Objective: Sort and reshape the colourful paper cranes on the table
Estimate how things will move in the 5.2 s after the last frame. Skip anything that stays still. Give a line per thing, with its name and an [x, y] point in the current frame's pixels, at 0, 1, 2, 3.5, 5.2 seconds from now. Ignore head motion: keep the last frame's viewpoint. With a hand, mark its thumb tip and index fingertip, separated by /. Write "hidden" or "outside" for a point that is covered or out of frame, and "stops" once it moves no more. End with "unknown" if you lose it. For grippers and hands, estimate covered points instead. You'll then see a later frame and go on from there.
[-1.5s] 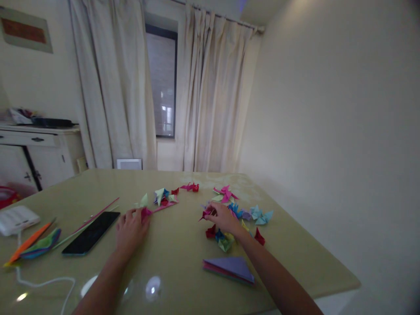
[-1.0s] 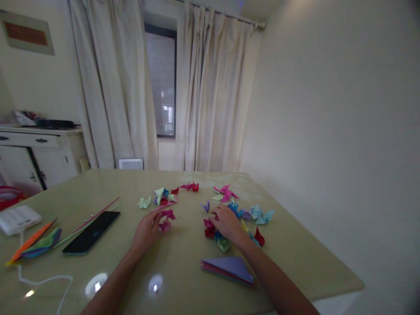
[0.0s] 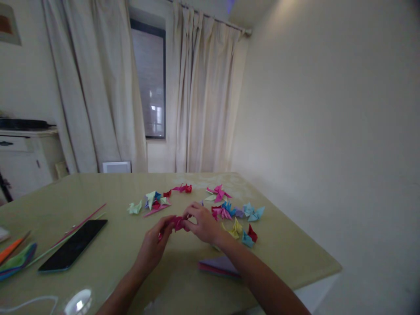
magenta paper crane: [177, 223] [269, 215] stops
small pink origami piece: [170, 236] [177, 238] [202, 244] stops
light green folded paper: [151, 198] [151, 198] [155, 195] [228, 263] [229, 263]
left hand: [173, 224]/[175, 217] [172, 234]/[173, 236] [149, 202]/[149, 200] [217, 275]/[222, 260] unknown
right hand: [183, 222]/[183, 222] [274, 215]/[272, 213] [273, 210]/[274, 205] [225, 274]/[227, 262] [221, 281]/[224, 258]

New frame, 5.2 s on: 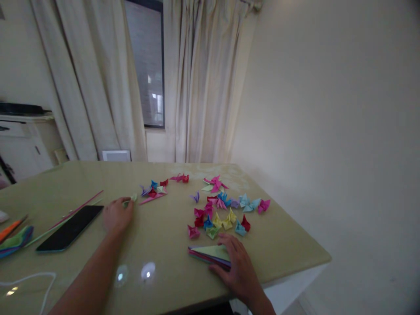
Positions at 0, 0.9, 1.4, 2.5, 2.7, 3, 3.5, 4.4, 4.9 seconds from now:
lavender paper crane: [145, 192] [145, 192] [157, 192] [232, 191] [232, 190] [229, 193] stops
right hand: [211, 265]/[215, 244] [212, 266]/[215, 246] [212, 262]/[216, 246] [235, 188]/[233, 189] [236, 191]/[234, 189] [219, 203]/[220, 211] [216, 204]/[215, 212] [223, 228]/[223, 213] [220, 237]/[218, 214]

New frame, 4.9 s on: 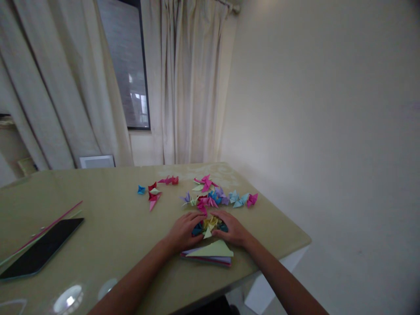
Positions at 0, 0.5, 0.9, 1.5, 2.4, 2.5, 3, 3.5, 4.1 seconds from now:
pink folded paper: [154, 202] [154, 202] [154, 202] [157, 201] [159, 204] [157, 206] [164, 204] [172, 191] [194, 205]
left hand: [201, 236]/[208, 219] [203, 232]/[206, 219] [206, 240]/[207, 217] [161, 207]/[159, 204] [155, 207]/[155, 209] [155, 209]/[153, 212] [166, 206]/[159, 211] [171, 196]/[172, 201] [187, 210]/[190, 199]
right hand: [212, 235]/[210, 213] [212, 232]/[209, 214] [215, 229]/[210, 213] [223, 214]/[215, 208] stops

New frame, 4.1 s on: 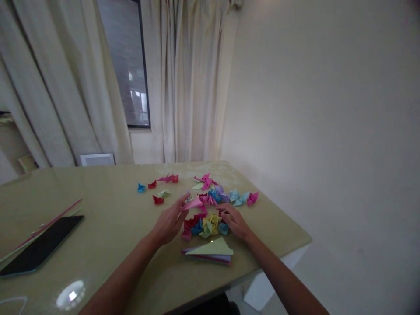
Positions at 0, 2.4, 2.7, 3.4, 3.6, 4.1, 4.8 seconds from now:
pink folded paper: [194, 203] [216, 249] stops
small light green origami piece: [163, 193] [163, 193] [163, 193] [177, 180] [178, 178] [189, 221] [189, 221]
red origami piece: [158, 200] [158, 200] [158, 200] [158, 200] [158, 200] [152, 210] [185, 191]
right hand: [222, 213]/[216, 210] [222, 217]/[215, 212] [222, 221]/[217, 212] [192, 185]/[189, 175] [180, 179]/[177, 181] [193, 190]/[191, 190] [187, 187]/[187, 188]

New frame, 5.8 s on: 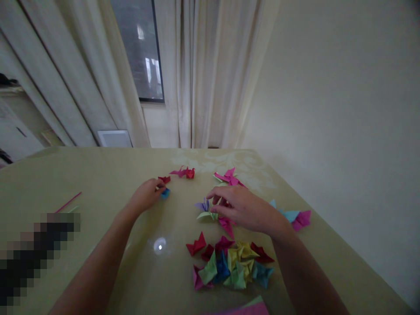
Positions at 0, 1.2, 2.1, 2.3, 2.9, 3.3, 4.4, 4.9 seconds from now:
blue origami piece: [165, 193] [199, 212] [225, 283] stops
red origami piece: [165, 179] [165, 179] [168, 180] [205, 185] [219, 195] [228, 252] stops
red paper crane: [190, 173] [190, 173] [190, 173] [190, 173] [190, 173] [189, 173] [210, 199] [213, 188]
pink paper crane: [180, 172] [180, 172] [180, 172] [180, 172] [180, 172] [181, 172] [183, 177] [188, 178]
left hand: [165, 188]/[167, 189] [199, 196]/[200, 197] [179, 182]/[174, 180] [202, 189]/[197, 188] [188, 174]/[183, 170] [188, 177]/[189, 176] [181, 181]/[183, 173] [191, 177]/[186, 183]
right hand: [210, 208]/[206, 203] [207, 204]/[207, 209] [213, 199]/[212, 191] [213, 197]/[211, 193] [241, 191]/[240, 198] [249, 182]/[246, 189] [218, 197]/[212, 199] [220, 185]/[216, 185]

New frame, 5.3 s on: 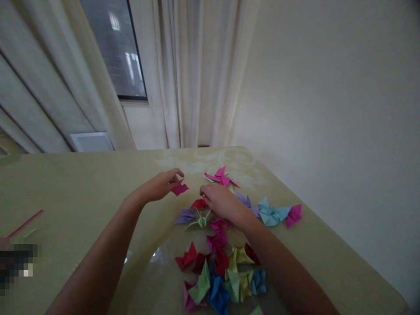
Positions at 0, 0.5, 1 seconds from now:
pink paper crane: [179, 188] [181, 194] [178, 200]
left hand: [181, 184]/[185, 180] [182, 189]/[183, 191] [176, 197]/[180, 195]

